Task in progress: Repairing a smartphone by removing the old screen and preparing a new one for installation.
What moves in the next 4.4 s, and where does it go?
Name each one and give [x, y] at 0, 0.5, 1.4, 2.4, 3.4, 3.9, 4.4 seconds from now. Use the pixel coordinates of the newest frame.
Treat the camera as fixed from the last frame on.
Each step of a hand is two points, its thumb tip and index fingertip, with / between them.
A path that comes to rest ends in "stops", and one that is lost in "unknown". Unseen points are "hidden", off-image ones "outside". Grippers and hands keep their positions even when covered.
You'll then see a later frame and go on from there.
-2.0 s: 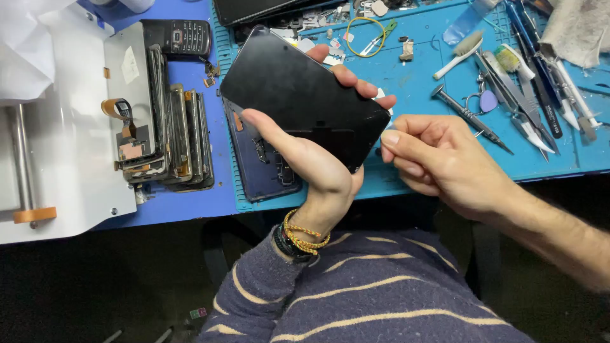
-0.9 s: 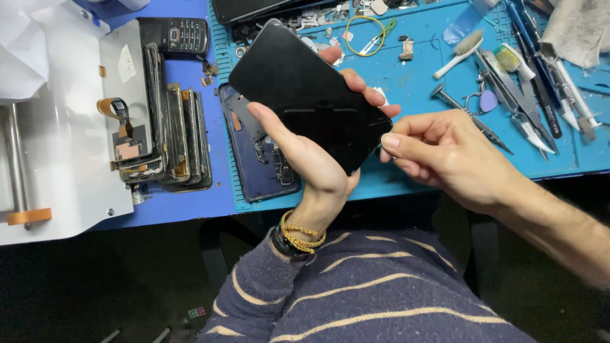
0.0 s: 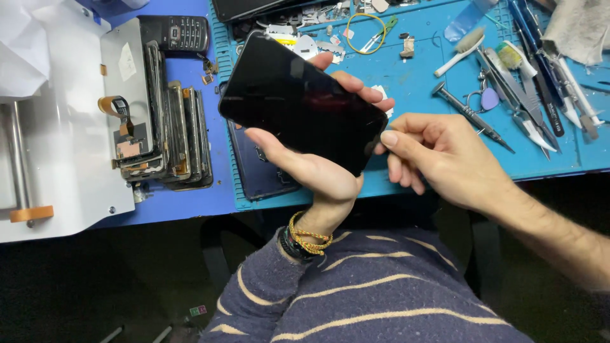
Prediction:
black smartphone with cracked screen: [303, 103] [307, 111] [316, 88] [308, 91] [303, 103] [305, 105] [312, 73]
left hand: [241, 131]/[327, 72] [249, 144]/[326, 72] [254, 91]/[348, 55] [245, 111]/[329, 45] [246, 147]/[317, 52] [250, 148]/[329, 67] [249, 84]/[347, 44]
right hand: [387, 138]/[379, 157] [388, 139]/[386, 159] [387, 136]/[391, 159] [386, 122]/[386, 146] [391, 110]/[385, 135] [386, 122]/[383, 147] [383, 124]/[382, 153]

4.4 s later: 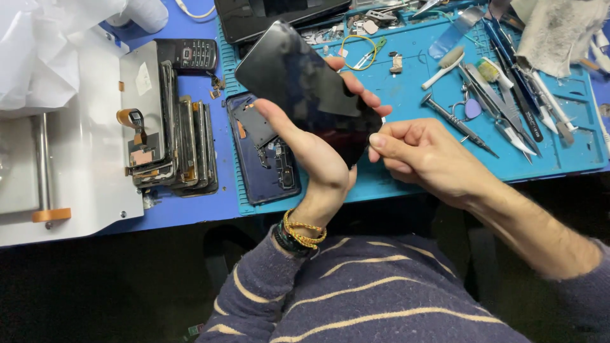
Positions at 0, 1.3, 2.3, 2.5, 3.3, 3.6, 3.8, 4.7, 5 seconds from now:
black smartphone with cracked screen: [309, 93] [308, 95] [310, 84] [303, 94] [317, 81] [291, 96] [317, 85] stops
thin translucent blue plastic pry sheet: hidden [363, 145] [362, 141] [361, 141] [349, 154] [350, 155] [349, 157] [360, 153] [355, 154]
left hand: [252, 103]/[339, 68] [251, 96]/[333, 65] [251, 91]/[337, 60] [248, 110]/[324, 62] [261, 72]/[348, 53] [238, 114]/[310, 62] [260, 77]/[343, 59] [260, 73]/[348, 46] [255, 78]/[340, 43]
right hand: [375, 139]/[375, 165] [369, 146]/[368, 165] [370, 143]/[367, 163] [370, 139]/[366, 158] [359, 151]/[356, 174] [359, 152]/[356, 171] [358, 155]/[357, 177] [372, 149]/[362, 167] [361, 150]/[356, 168]

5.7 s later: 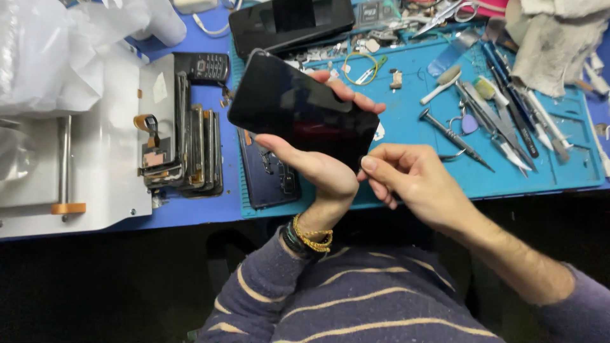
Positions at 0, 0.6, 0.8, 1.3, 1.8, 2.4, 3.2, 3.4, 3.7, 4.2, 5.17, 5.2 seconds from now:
black smartphone with cracked screen: [304, 110] [301, 107] [306, 107] [311, 106] [309, 106] [302, 111] [294, 118] [297, 115] [303, 118] [298, 123] [309, 99] [311, 98]
left hand: [251, 136]/[326, 82] [255, 136]/[324, 88] [256, 127]/[328, 83] [261, 120]/[332, 85] [259, 124]/[332, 84] [257, 133]/[323, 91] [254, 148]/[314, 93] [251, 147]/[307, 81] [237, 136]/[295, 85] [243, 160]/[289, 92] [255, 86]/[300, 44] [261, 79]/[307, 41]

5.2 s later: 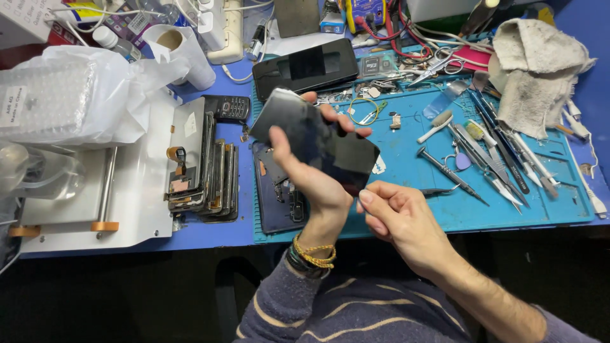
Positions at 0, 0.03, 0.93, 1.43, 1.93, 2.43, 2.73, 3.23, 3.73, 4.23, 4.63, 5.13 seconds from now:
black smartphone with cracked screen: [315, 142] [317, 141] [302, 145] [286, 160] [295, 158] [295, 160] [294, 160] hidden hidden hidden hidden hidden
thin translucent blue plastic pry sheet: hidden hidden [358, 187] [359, 188] [361, 189] [364, 184] [368, 194] [372, 202] hidden hidden hidden [370, 200]
left hand: [271, 132]/[309, 98] [276, 126]/[315, 97] [283, 129]/[297, 106] [261, 171]/[274, 125] [260, 156]/[276, 126] [268, 159]/[283, 129] [266, 161]/[282, 132] unknown
right hand: [364, 194]/[361, 212] [363, 195]/[360, 213] [360, 192]/[358, 211] [357, 186]/[352, 202] [368, 186]/[352, 200] [371, 183]/[362, 198] [374, 186]/[363, 195] [373, 184]/[373, 177] [378, 180]/[376, 186] [382, 173]/[377, 180] [367, 174]/[370, 167] [375, 195]/[363, 206]

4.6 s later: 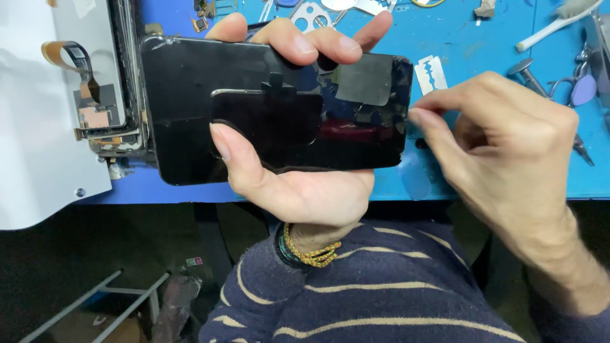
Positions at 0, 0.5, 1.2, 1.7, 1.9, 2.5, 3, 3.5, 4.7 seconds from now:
black smartphone with cracked screen: hidden hidden [314, 90] [304, 95] [301, 94] [322, 85] [308, 86] [290, 113] [311, 127]
thin translucent blue plastic pry sheet: hidden [418, 163] [407, 157] [409, 152] [402, 152] [398, 163] [404, 156] hidden hidden
right hand: [419, 112]/[429, 102] [429, 159]/[401, 170] [418, 157]/[400, 190] [419, 151]/[397, 175] [411, 152]/[396, 177] [404, 170]/[402, 197] [410, 162]/[399, 190] [412, 155]/[398, 181] [444, 139]/[415, 164]

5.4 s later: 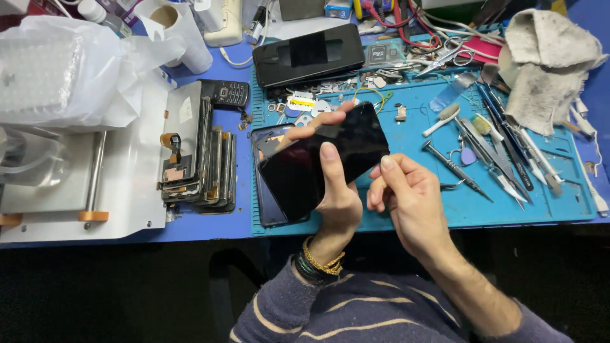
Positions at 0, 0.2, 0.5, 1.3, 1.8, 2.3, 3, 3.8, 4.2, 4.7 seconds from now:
black smartphone with cracked screen: [324, 160] [328, 162] [325, 155] [323, 147] [322, 151] [322, 154] [323, 146] [334, 145] [347, 139] [387, 139]
left hand: [329, 144]/[318, 133] [336, 148]/[322, 137] [327, 138]/[313, 126] [317, 129]/[309, 119] [328, 132]/[315, 124] [324, 137]/[322, 127] [313, 129]/[327, 117] [286, 171]/[328, 128] [301, 173]/[340, 111] [326, 141]/[366, 104]
right hand: [388, 162]/[376, 176] [386, 164]/[371, 179] [382, 169]/[361, 184] [366, 168]/[361, 186] [368, 167]/[356, 180] [364, 174]/[356, 191] [361, 171]/[350, 186] [374, 164]/[359, 178] [385, 159]/[369, 168] [429, 144]/[417, 143]

